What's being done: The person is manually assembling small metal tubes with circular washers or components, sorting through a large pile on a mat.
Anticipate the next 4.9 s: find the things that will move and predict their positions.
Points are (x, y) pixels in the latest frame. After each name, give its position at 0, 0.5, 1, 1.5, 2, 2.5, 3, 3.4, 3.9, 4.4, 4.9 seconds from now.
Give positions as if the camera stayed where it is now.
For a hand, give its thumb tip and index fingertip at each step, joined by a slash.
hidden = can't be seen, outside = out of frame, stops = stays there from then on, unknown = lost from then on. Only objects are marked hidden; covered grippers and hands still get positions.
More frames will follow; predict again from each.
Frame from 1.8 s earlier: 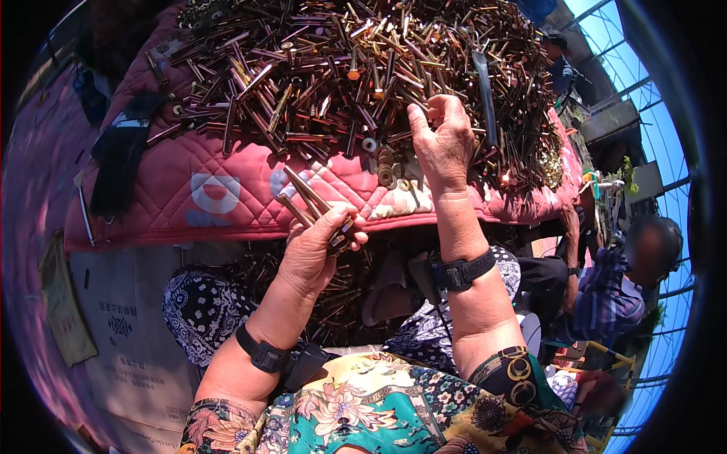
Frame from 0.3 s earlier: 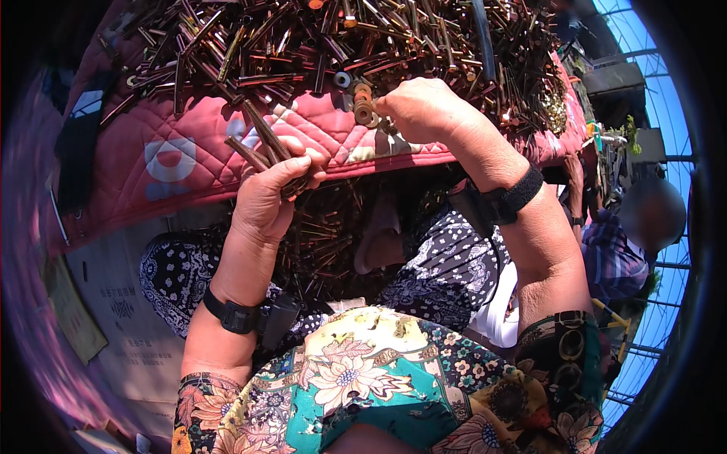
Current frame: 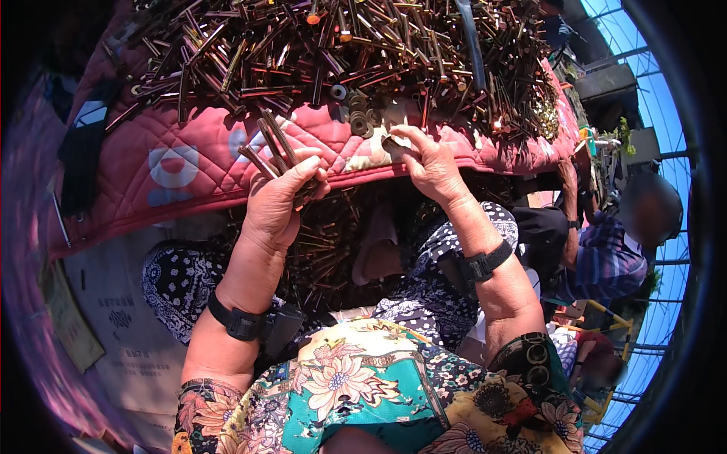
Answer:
bunch of metal bolts: (285, 161) (319, 170) (294, 172) (288, 170) (289, 168) (289, 169) (290, 169) (290, 167) (292, 166) (286, 167) (282, 166)
brass-coloured hex bolt: hidden hidden (436, 46) (381, 120) (394, 116) (407, 122) (407, 121) (400, 124) (330, 170) hidden hidden
left hand: (310, 161)/(314, 154) (350, 175)/(347, 164) (318, 170)/(318, 170) (317, 161)/(318, 160) (313, 159)/(321, 164) (316, 153)/(324, 154) (316, 154)/(324, 151) (316, 155)/(324, 150) (314, 147)/(315, 139) (307, 154)/(312, 155) (303, 156)/(310, 158)
right hand: (402, 151)/(395, 132) (340, 129)/(336, 133) (438, 54)/(440, 52) (402, 129)/(395, 118) (414, 122)/(406, 118) (416, 136)/(404, 112) (416, 129)/(404, 113) (411, 130)/(401, 117) (343, 175)/(329, 144) (440, 60)/(440, 59) (427, 64)/(430, 57)

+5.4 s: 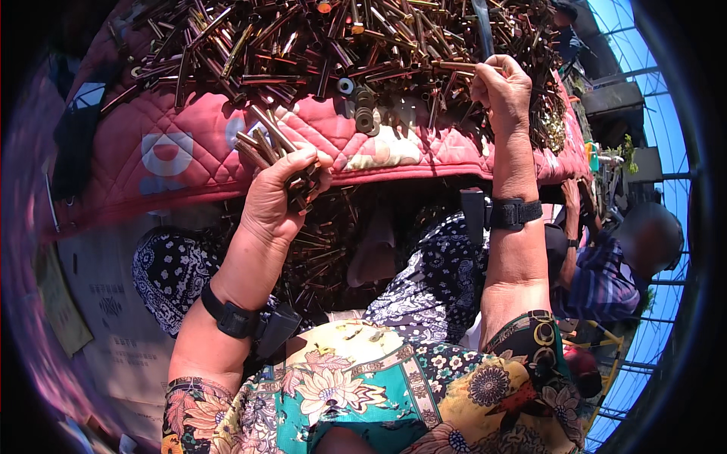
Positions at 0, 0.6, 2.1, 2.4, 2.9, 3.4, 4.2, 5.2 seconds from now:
brass-coloured hex bolt: (461, 67) (400, 119) hidden hidden hidden hidden hidden hidden
brass-coloured hex bolt: hidden hidden hidden (447, 45) (413, 113) (416, 118) (414, 118) (431, 134)
left hand: (307, 153)/(311, 151) (309, 151)/(312, 150) (307, 162)/(320, 158) (303, 157)/(316, 153) (306, 156)/(319, 152) (309, 156)/(322, 154) (318, 163)/(330, 152) (314, 172)/(323, 167)
right hand: (477, 65)/(476, 68) (415, 123)/(414, 119) (446, 66)/(444, 49) (447, 53)/(450, 44) (420, 116)/(413, 103) (429, 116)/(426, 116) (423, 120)/(426, 118) (437, 129)/(427, 121)

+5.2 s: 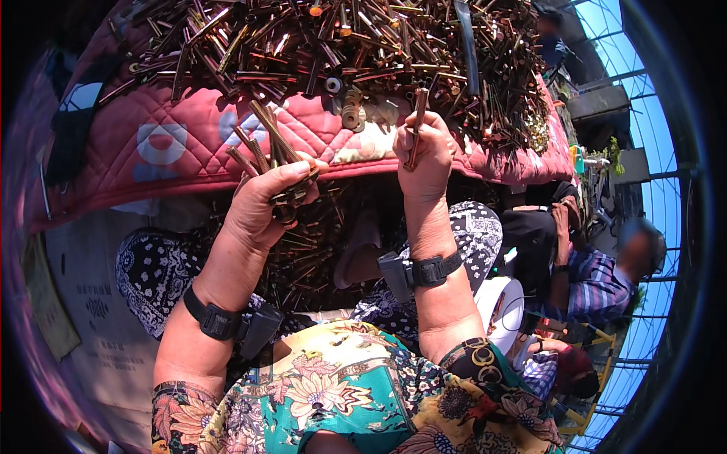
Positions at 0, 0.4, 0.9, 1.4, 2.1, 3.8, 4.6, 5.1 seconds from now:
bunch of metal bolts: (276, 161) (277, 162) (286, 163) (270, 153) (256, 146) (255, 167) (259, 182) (273, 186)
brass-coloured hex bolt: (416, 129) (370, 133) (329, 144) (287, 120) hidden hidden hidden hidden
brass-coloured hex bolt: hidden hidden (455, 71) (432, 70) (371, 118) (407, 120) (324, 136) (310, 152)
left hand: (302, 166)/(310, 161) (305, 165)/(317, 150) (301, 170)/(312, 152) (284, 157)/(296, 135) (273, 142)/(287, 119) (271, 159)/(278, 154) (282, 177)/(286, 177) (303, 196)/(310, 195)
right hand: (422, 124)/(412, 117) (361, 127)/(366, 130) (349, 96)/(360, 94) (449, 75)/(450, 71) (387, 127)/(374, 113) (446, 109)/(395, 85) (339, 122)/(332, 117) (314, 151)/(316, 159)

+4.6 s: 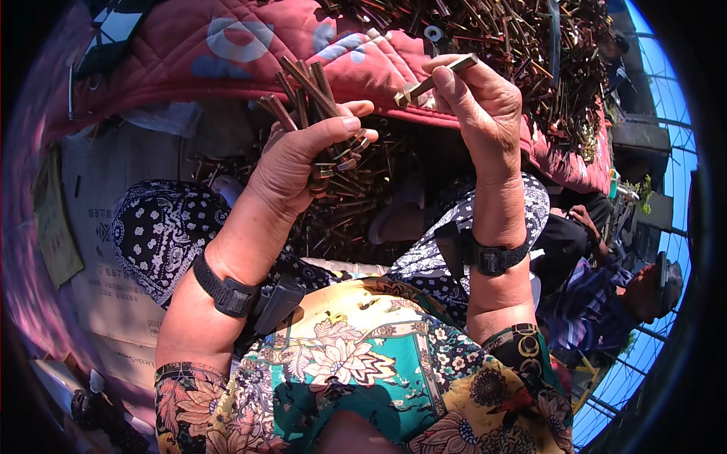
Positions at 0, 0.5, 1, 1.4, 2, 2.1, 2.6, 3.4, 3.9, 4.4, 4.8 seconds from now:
bunch of metal bolts: (319, 118) (336, 126) (320, 121) (322, 120) (327, 116) (330, 117) (347, 139) (336, 125) (332, 119) (336, 114) (344, 114)
brass-coloured hex bolt: (436, 79) (407, 94) (371, 79) (375, 85) (379, 84) (383, 88) (396, 150) (411, 122) (406, 115) (412, 113) (421, 113)
slotted metal sleeve tube: hidden hidden (387, 14) (370, 16) (420, 51) (417, 61) (390, 151) (405, 127) (402, 117) (408, 114) (414, 113)
left hand: (351, 118)/(352, 119) (374, 146)/(378, 147) (349, 122)/(352, 121) (354, 125)/(356, 123) (362, 122)/(360, 118) (365, 128)/(363, 124) (376, 167)/(374, 150) (366, 134)/(366, 132) (362, 127)/(363, 124) (368, 123)/(370, 122) (375, 123)/(376, 123)
right hand: (438, 71)/(426, 63) (395, 96)/(395, 106) (421, 32)/(410, 21) (417, 31)/(401, 15) (424, 55)/(412, 40) (424, 66)/(410, 51) (401, 156)/(397, 146) (471, 62)/(471, 59) (471, 60)/(468, 53) (466, 63)/(463, 55) (480, 95)/(473, 88)

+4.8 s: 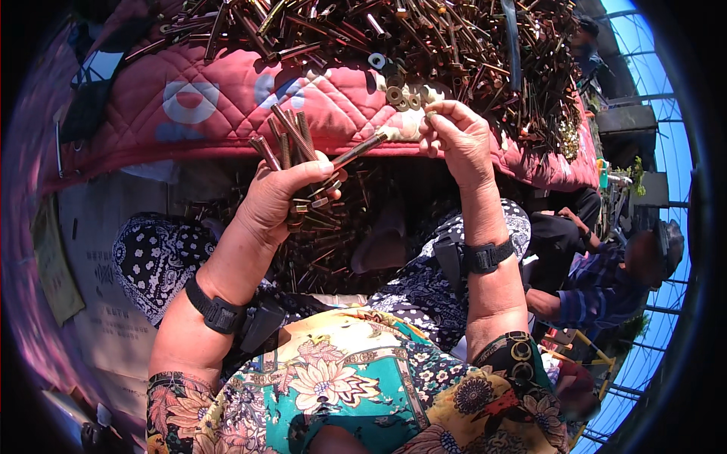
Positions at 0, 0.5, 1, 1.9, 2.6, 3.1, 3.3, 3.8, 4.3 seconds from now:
bunch of metal bolts: (295, 159) (301, 159) (295, 163) (299, 172) (316, 172) stops
brass-coloured hex bolt: (356, 152) (365, 153) (354, 161) (356, 175) (372, 181) (376, 186) stops
slotted metal sleeve tube: (361, 149) (369, 151) (360, 158) (361, 173) (377, 181) (381, 185) stops
small metal cone nut: (429, 112) (398, 135) (391, 143) (390, 164) (406, 174) (414, 179) stops
left hand: (323, 165)/(328, 162) (331, 167)/(335, 164) (329, 174)/(330, 171) (331, 192)/(331, 185) (350, 197)/(347, 189) (353, 202)/(348, 193) (351, 199)/(346, 190) (351, 201)/(347, 190) (350, 207)/(343, 197)
right hand: (434, 116)/(426, 110) (403, 139)/(394, 122) (393, 144)/(382, 138) (390, 145)/(393, 177) (406, 171)/(406, 183) (410, 180)/(409, 185) (409, 177)/(410, 176) (413, 169)/(412, 177) (414, 167)/(412, 191)

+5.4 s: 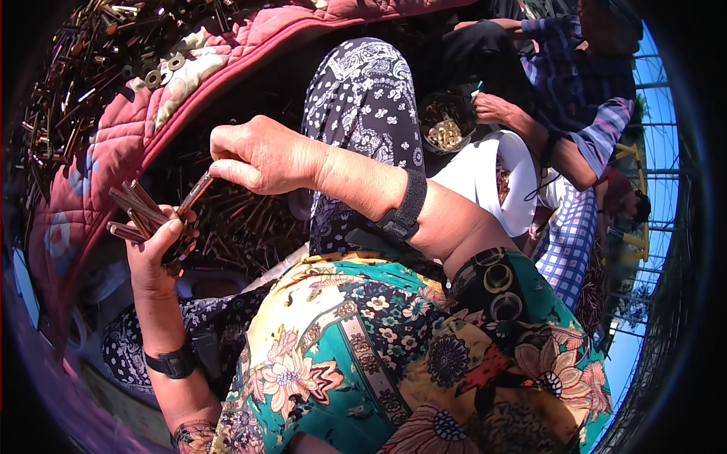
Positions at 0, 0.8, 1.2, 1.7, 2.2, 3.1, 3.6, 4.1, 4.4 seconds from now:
bunch of metal bolts: (151, 222) (156, 223) (162, 226) (158, 221) (156, 225) (156, 223) (156, 216) (159, 208) (151, 201)
brass-coloured hex bolt: (193, 195) (197, 205) (202, 210) (205, 204) (202, 206) (208, 204) (202, 200) (211, 191) (200, 197)
slotted metal sleeve tube: (197, 191) (200, 201) (207, 205) (210, 201) (206, 203) (213, 199) (207, 194) (215, 187) (203, 197)
small metal cone nut: (210, 175) (214, 187) hidden hidden hidden hidden hidden (236, 173) (217, 191)
left hand: (174, 222)/(171, 210) (181, 227)/(178, 215) (182, 233)/(177, 221) (181, 230)/(180, 217) (183, 230)/(178, 219) (183, 228)/(179, 215) (182, 221)/(181, 213) (187, 209)/(188, 198) (176, 203)/(172, 175)
right hand: (214, 175)/(222, 161) (214, 178)/(231, 164) (212, 188)/(235, 183) (218, 188)/(236, 177) (216, 180)/(236, 175) (217, 182)/(238, 175) (217, 182)/(237, 174) (230, 167)/(259, 173) (226, 150)/(254, 151)

